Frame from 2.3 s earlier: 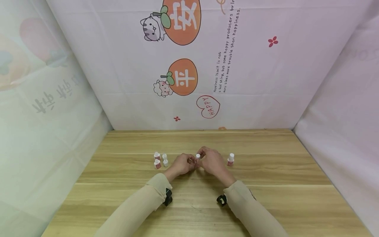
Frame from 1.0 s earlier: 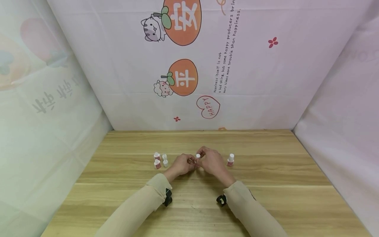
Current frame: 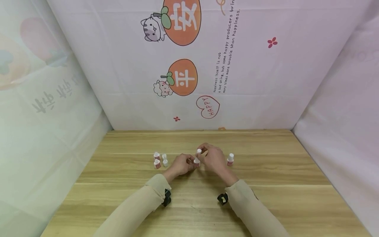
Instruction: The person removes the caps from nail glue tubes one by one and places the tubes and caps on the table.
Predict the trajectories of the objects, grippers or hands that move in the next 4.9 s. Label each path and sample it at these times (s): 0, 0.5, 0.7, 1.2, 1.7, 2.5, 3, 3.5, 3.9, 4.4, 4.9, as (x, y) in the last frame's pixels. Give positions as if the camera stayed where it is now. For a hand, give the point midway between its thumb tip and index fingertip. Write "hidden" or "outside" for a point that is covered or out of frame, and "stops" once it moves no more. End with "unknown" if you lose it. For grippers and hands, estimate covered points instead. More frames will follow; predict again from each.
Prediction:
small pink nail glue bottle: (196, 163) (194, 164) (192, 164) (188, 165) (184, 167) (177, 170) (173, 171) (168, 172) (163, 172) (159, 173) (158, 173)
white nail glue brush cap: (199, 151) (200, 151) (201, 152) (200, 154) (196, 157) (189, 161) (184, 163) (179, 164) (175, 166) (171, 167) (167, 168)
left hand: (200, 165) (197, 166) (195, 166) (192, 167) (187, 169) (180, 172) (175, 174) (170, 174) (165, 176) (162, 176) (160, 176)
right hand: (201, 153) (202, 152) (202, 152) (202, 154) (198, 158) (191, 162) (186, 163) (183, 166) (180, 167) (175, 168) (172, 169)

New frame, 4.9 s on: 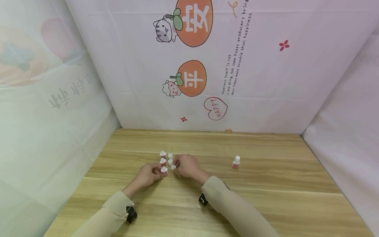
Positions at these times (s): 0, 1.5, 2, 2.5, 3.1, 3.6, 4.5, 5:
left hand: (166, 175) (162, 180) (164, 182) (169, 185) (177, 183) (185, 181) (196, 175) (200, 173)
right hand: (178, 169) (192, 168) (197, 169) (203, 170) (208, 171) (212, 170) (218, 169) (221, 169)

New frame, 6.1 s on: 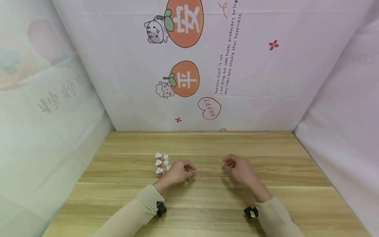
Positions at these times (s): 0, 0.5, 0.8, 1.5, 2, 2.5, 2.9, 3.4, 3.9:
pink nail glue bottle with white cap: (231, 160) (231, 160) (231, 160) (231, 161) (231, 160) (226, 161) (219, 161) (210, 163) (204, 164)
left hand: (198, 172) (198, 173) (199, 172) (201, 171) (202, 169) stops
right hand: (227, 164) (232, 161) (236, 159) (236, 157) (235, 157) (229, 158) (222, 158) (213, 160) (208, 161)

